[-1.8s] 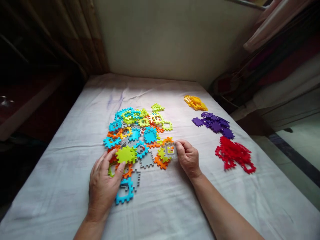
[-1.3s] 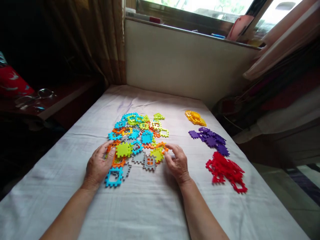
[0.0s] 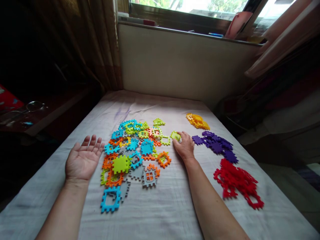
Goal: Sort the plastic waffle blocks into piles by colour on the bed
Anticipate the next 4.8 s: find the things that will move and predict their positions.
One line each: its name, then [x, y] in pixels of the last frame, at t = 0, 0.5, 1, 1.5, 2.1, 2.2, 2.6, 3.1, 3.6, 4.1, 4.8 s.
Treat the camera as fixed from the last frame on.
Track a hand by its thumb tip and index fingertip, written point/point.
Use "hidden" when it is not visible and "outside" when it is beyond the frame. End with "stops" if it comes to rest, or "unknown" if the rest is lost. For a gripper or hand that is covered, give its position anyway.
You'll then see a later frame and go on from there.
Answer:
green square frame block: [166, 141] [166, 140] [178, 135] [179, 135] [179, 135] [179, 135] hidden hidden hidden hidden hidden
green round-hole waffle block: [157, 133] [157, 133] [157, 133] [157, 134] [155, 136] [155, 136] [168, 132] [177, 136] stops
orange frame waffle block: [163, 159] [163, 159] [163, 159] [163, 159] [163, 159] [163, 159] [163, 159] [163, 159] [159, 159] [149, 165] [149, 165]
small green waffle block: hidden hidden hidden hidden hidden hidden [162, 160] [162, 160] [162, 160] [161, 156] [183, 144]
right hand: [175, 139]/[176, 133] [166, 144]/[166, 143] [177, 137]/[176, 135] [162, 141]/[159, 136] [160, 140]/[159, 138] [160, 141]/[157, 136] [174, 135]/[171, 134] [169, 149]/[170, 149] [162, 155]/[161, 155] [168, 158]/[164, 154] [182, 148]/[185, 149]

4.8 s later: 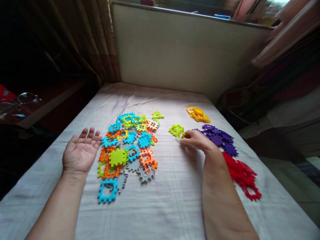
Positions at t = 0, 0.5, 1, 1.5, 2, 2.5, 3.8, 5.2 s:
green triangle waffle block: [153, 139] [153, 139] [154, 141] [164, 132] [175, 136] hidden hidden hidden
green square frame block: hidden hidden hidden hidden [142, 128] [142, 128] [142, 128] [159, 128]
right hand: [181, 141]/[184, 143] [177, 135]/[177, 136] [155, 145]/[155, 146] [173, 136]/[172, 137] [184, 134]/[183, 133] [161, 119]/[158, 114] [162, 124]/[162, 118] [158, 129]/[155, 129]

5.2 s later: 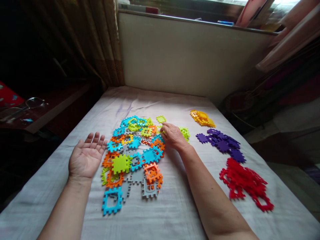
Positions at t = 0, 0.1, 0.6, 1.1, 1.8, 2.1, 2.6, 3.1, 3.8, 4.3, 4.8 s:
solid green waffle block: [161, 119] [161, 119] [161, 119] [161, 119] [161, 119] [160, 119] [161, 122] [187, 136] hidden hidden hidden
green square frame block: [163, 132] [162, 132] [158, 136] [169, 131] [180, 135] hidden hidden hidden hidden hidden hidden
green window waffle block: [146, 131] [146, 131] [146, 131] [146, 131] [146, 131] [146, 131] [146, 131] [146, 131] [146, 131] [147, 133] [175, 133]
right hand: [162, 133]/[159, 133] [161, 134]/[158, 133] [159, 139]/[155, 135] [167, 134]/[166, 124] [180, 128]/[179, 124] [160, 122]/[163, 119] [163, 126]/[164, 124] [191, 137]/[192, 137] [172, 138]/[170, 135] [147, 136]/[147, 133] [175, 137]/[174, 132]

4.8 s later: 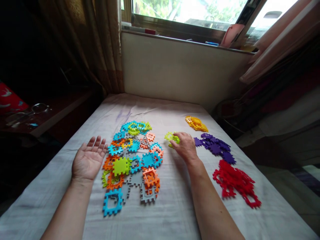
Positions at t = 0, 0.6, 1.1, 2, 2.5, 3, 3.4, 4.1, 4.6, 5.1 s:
solid green waffle block: [122, 166] [122, 166] [121, 166] [180, 140] hidden hidden hidden hidden hidden hidden
green window waffle block: hidden hidden hidden [130, 162] [130, 162] [129, 163] [148, 145] [183, 146] [183, 148] hidden
orange frame waffle block: [115, 181] [115, 181] [115, 181] [115, 181] [115, 181] [115, 181] [115, 181] [115, 181] [115, 181] [129, 173]
right hand: [172, 141]/[171, 136] [146, 150]/[145, 147] [121, 174]/[120, 162] [182, 138]/[184, 136] [164, 139]/[164, 136] [126, 174]/[129, 161] [147, 154]/[148, 145] [185, 149]/[184, 144] [144, 158]/[141, 156] [127, 178]/[129, 176]

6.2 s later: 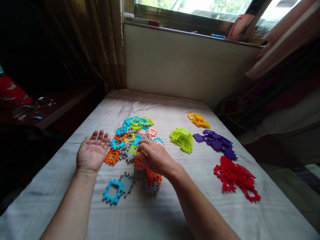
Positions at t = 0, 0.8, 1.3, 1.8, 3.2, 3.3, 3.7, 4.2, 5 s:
green square frame block: [136, 149] [184, 143] hidden hidden hidden hidden hidden hidden hidden
blue frame waffle block: [143, 121] [143, 121] [143, 121] [143, 122] [139, 141] stops
pile of green waffle blocks: [182, 139] [182, 139] [182, 139] [182, 139] [178, 116] stops
small green waffle block: hidden hidden hidden hidden [147, 123] [147, 123] [147, 123] [149, 123] [179, 121]
right hand: [139, 153]/[139, 155] [186, 143]/[185, 143] [151, 130]/[149, 125] [145, 126]/[143, 125] [171, 119]/[177, 113] [170, 120]/[177, 113] [166, 124]/[167, 120] [147, 126]/[148, 121] [175, 122]/[182, 116]

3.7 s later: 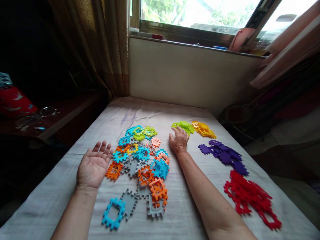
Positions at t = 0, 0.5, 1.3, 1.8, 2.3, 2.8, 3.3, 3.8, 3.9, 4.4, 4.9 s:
small green waffle block: [150, 131] [152, 131] [183, 129] hidden hidden hidden hidden hidden hidden hidden hidden
green square frame block: hidden hidden [149, 132] [149, 132] [149, 132] [164, 130] [178, 129] hidden hidden hidden hidden
green triangle waffle block: hidden hidden hidden hidden hidden [149, 128] [149, 128] [149, 128] [149, 129] [173, 125] [181, 129]
right hand: [170, 134]/[171, 129] [150, 136]/[152, 130] [180, 131]/[187, 124] [163, 132]/[161, 128] [152, 137]/[151, 137] [168, 130]/[168, 133] [183, 129]/[183, 130] [155, 131]/[153, 128] [154, 131]/[153, 129] [176, 131]/[175, 132] [191, 135]/[190, 135]

